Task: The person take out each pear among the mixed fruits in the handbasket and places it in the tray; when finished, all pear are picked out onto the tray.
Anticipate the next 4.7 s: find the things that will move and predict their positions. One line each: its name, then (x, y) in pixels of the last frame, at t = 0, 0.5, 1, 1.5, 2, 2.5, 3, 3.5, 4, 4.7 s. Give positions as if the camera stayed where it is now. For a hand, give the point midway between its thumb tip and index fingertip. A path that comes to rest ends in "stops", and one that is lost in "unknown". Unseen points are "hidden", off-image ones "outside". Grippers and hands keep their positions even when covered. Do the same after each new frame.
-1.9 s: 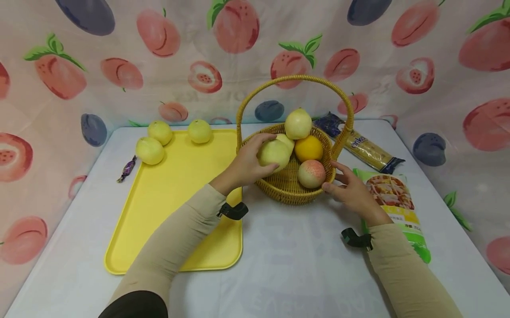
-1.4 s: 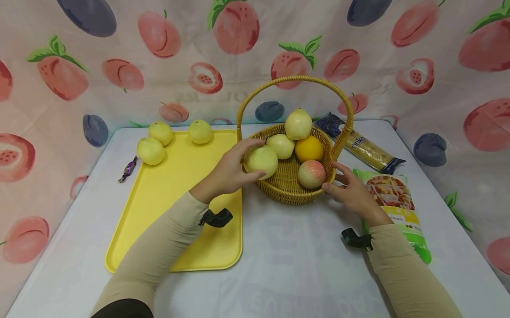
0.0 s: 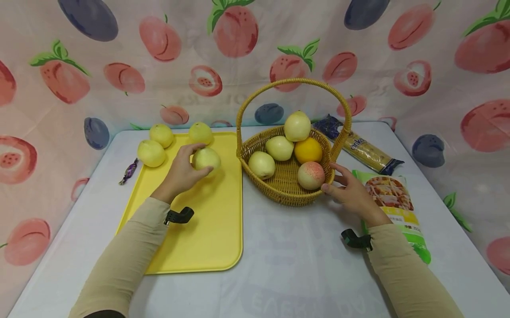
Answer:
pale yellow-green pear: (206, 161) (202, 159) (199, 155) stops
left hand: (210, 156) (205, 154) (201, 150) (201, 147) (201, 145) (207, 145) (227, 154) (260, 161) (276, 155) (281, 155)

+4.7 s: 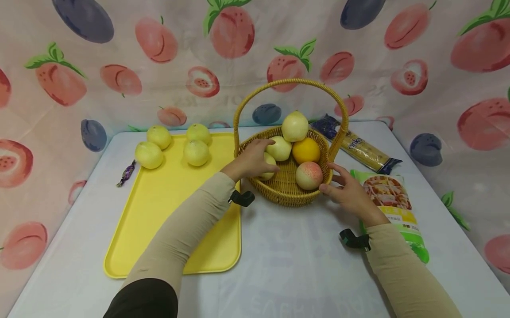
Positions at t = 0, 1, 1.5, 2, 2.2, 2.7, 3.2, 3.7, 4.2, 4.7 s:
pale yellow-green pear: (265, 166) (270, 167) (271, 162) (269, 159) (265, 163) (241, 168) (205, 172) (170, 176) (152, 175) (144, 178)
left hand: (278, 155) (279, 165) (277, 158) (274, 155) (271, 158) (246, 162) (209, 166) (173, 170) (154, 168) (145, 170)

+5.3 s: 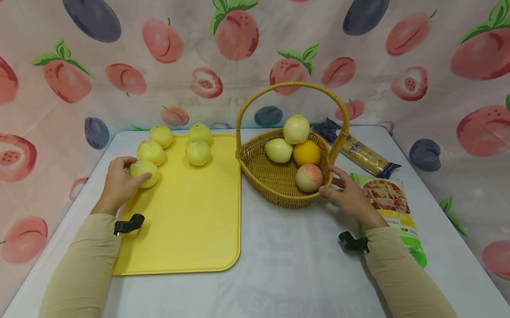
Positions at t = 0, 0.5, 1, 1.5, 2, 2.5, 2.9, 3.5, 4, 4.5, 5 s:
left hand: (144, 167) (146, 165) (149, 158) (187, 155) (241, 158) (275, 150) (291, 136) (303, 123) (303, 119) (301, 127) (303, 131)

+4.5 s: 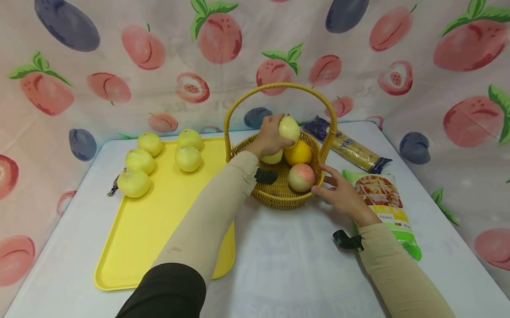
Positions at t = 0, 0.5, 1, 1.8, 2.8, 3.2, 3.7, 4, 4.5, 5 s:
pale yellow-green pear: (288, 130) (289, 134) (287, 148) (230, 180) (187, 183) stops
left hand: (291, 127) (293, 131) (289, 144) (232, 178) (187, 178) (185, 176) (182, 171) (188, 162) (253, 158) (273, 149)

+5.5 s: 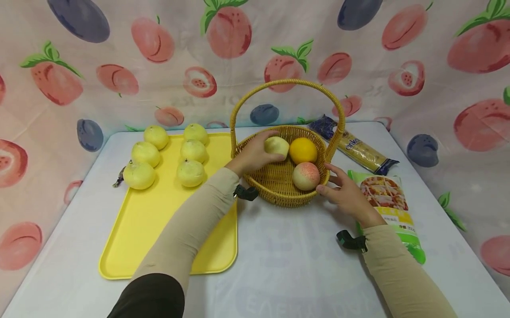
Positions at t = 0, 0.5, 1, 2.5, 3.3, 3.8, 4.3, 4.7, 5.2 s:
pale yellow-green pear: (276, 148) (276, 149) (279, 157) (280, 152) (277, 146) (279, 147) (288, 155) (281, 162) (261, 165)
left hand: (283, 144) (281, 147) (282, 153) (284, 149) (282, 140) (284, 140) (293, 152) (285, 158) (265, 160)

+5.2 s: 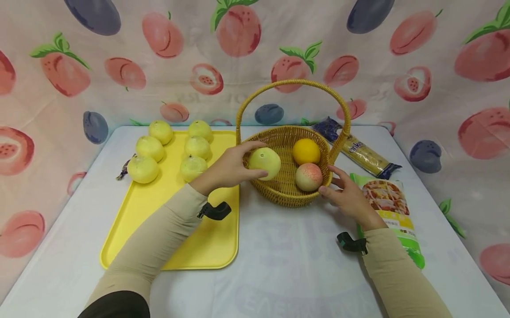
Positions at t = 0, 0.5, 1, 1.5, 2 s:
pale yellow-green pear: (265, 163) (230, 159) (195, 151) (166, 155) (165, 162)
left hand: (269, 159) (234, 154) (197, 145) (169, 147) (169, 154)

